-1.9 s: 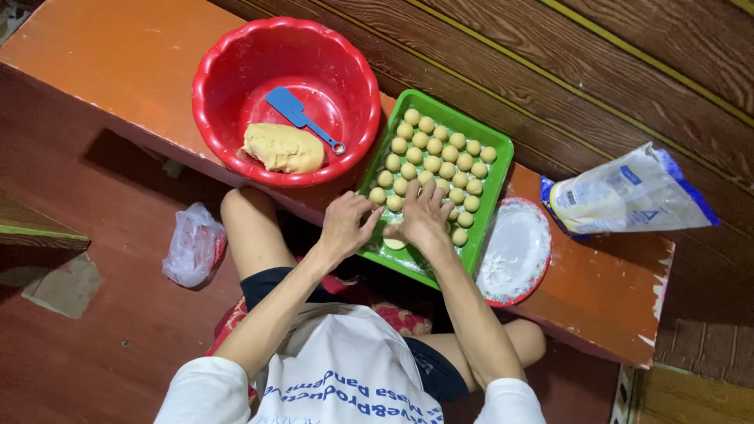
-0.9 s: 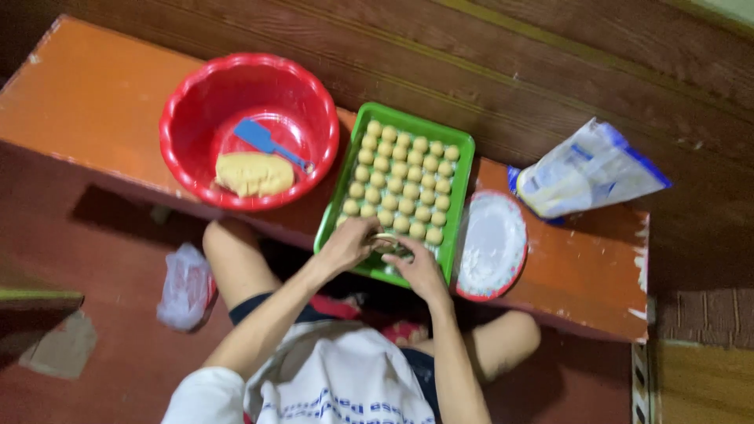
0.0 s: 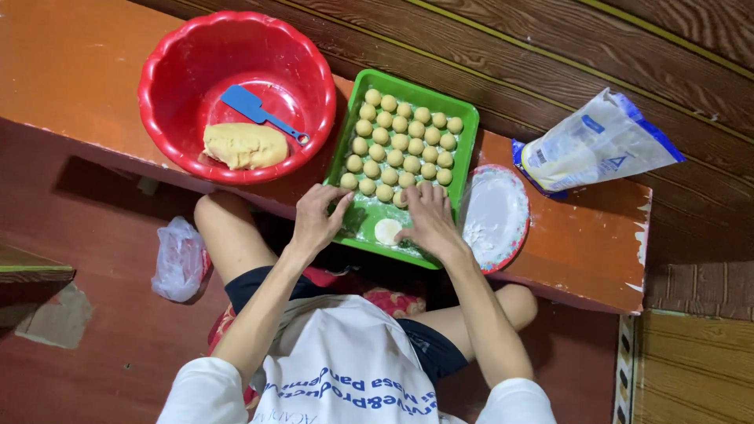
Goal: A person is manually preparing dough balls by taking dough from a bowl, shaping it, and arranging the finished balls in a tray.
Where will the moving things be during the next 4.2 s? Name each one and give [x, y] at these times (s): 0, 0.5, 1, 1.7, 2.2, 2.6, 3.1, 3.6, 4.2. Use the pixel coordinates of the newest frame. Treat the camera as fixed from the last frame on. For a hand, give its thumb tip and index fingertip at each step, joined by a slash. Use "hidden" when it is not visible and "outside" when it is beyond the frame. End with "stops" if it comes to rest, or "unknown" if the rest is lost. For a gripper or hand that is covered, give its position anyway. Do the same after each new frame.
flattened dough disc: [389, 232] [388, 237] [391, 239] [397, 230] [394, 228] [407, 188] [409, 179] [400, 174] [398, 181]
left hand: [350, 194]/[351, 194] [355, 200]/[354, 200] [356, 201]/[355, 201] [385, 225]/[385, 225] [396, 241]/[397, 225] [413, 184]/[412, 174] [406, 181]/[405, 181] [402, 181]/[402, 170] [395, 182]/[394, 175]
right hand: [397, 239]/[405, 201] [392, 247]/[385, 203] [382, 235]/[394, 193] [401, 236]/[431, 194] [422, 222]/[429, 222] [402, 198]/[404, 201] [412, 184]/[418, 170] [404, 176]/[416, 160] [403, 182]/[408, 171]

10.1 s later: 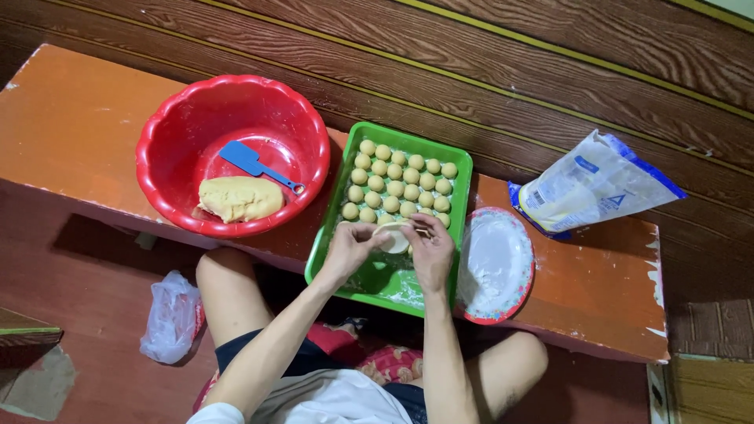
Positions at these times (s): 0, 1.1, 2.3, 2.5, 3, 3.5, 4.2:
right hand: [399, 227]/[411, 214] [390, 234]/[404, 217] [387, 237]/[396, 219] [392, 234]/[407, 214] [391, 233]/[405, 215] [389, 235]/[399, 217] [398, 227]/[410, 213]

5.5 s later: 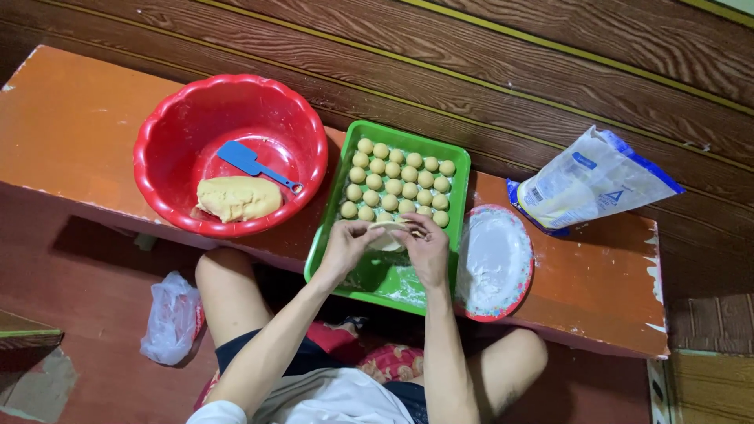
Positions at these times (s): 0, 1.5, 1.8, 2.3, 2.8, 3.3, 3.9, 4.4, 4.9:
left hand: [383, 233]/[383, 234] [390, 244]/[388, 242] [394, 246]/[390, 242] [394, 245]/[390, 238] [390, 240]/[388, 236] [390, 239]/[388, 235] [386, 233]/[384, 231] [385, 232]/[383, 229] [387, 238]/[385, 237]

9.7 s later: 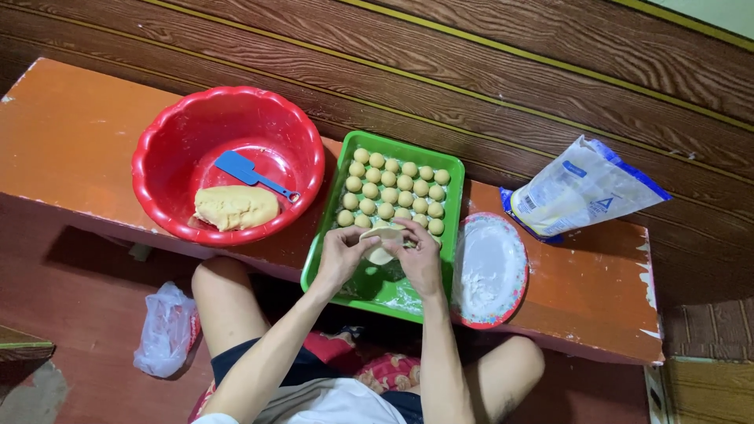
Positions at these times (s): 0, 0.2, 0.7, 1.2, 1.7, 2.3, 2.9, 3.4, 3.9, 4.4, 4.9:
left hand: [379, 240]/[377, 236] [384, 249]/[382, 243] [382, 239]/[380, 235] [382, 239]/[381, 235] [382, 238]/[380, 235] [386, 250]/[385, 242] [381, 237]/[379, 236] [386, 252]/[382, 245] [393, 255]/[390, 245] [388, 242]/[384, 239] [379, 238]/[375, 233]
right hand: [382, 246]/[394, 219] [385, 243]/[397, 219] [386, 241]/[397, 221] [382, 242]/[395, 220] [386, 242]/[395, 226] [392, 237]/[403, 220] [389, 241]/[400, 222] [395, 233]/[410, 214] [391, 237]/[404, 215] [387, 240]/[399, 220] [385, 244]/[400, 220]

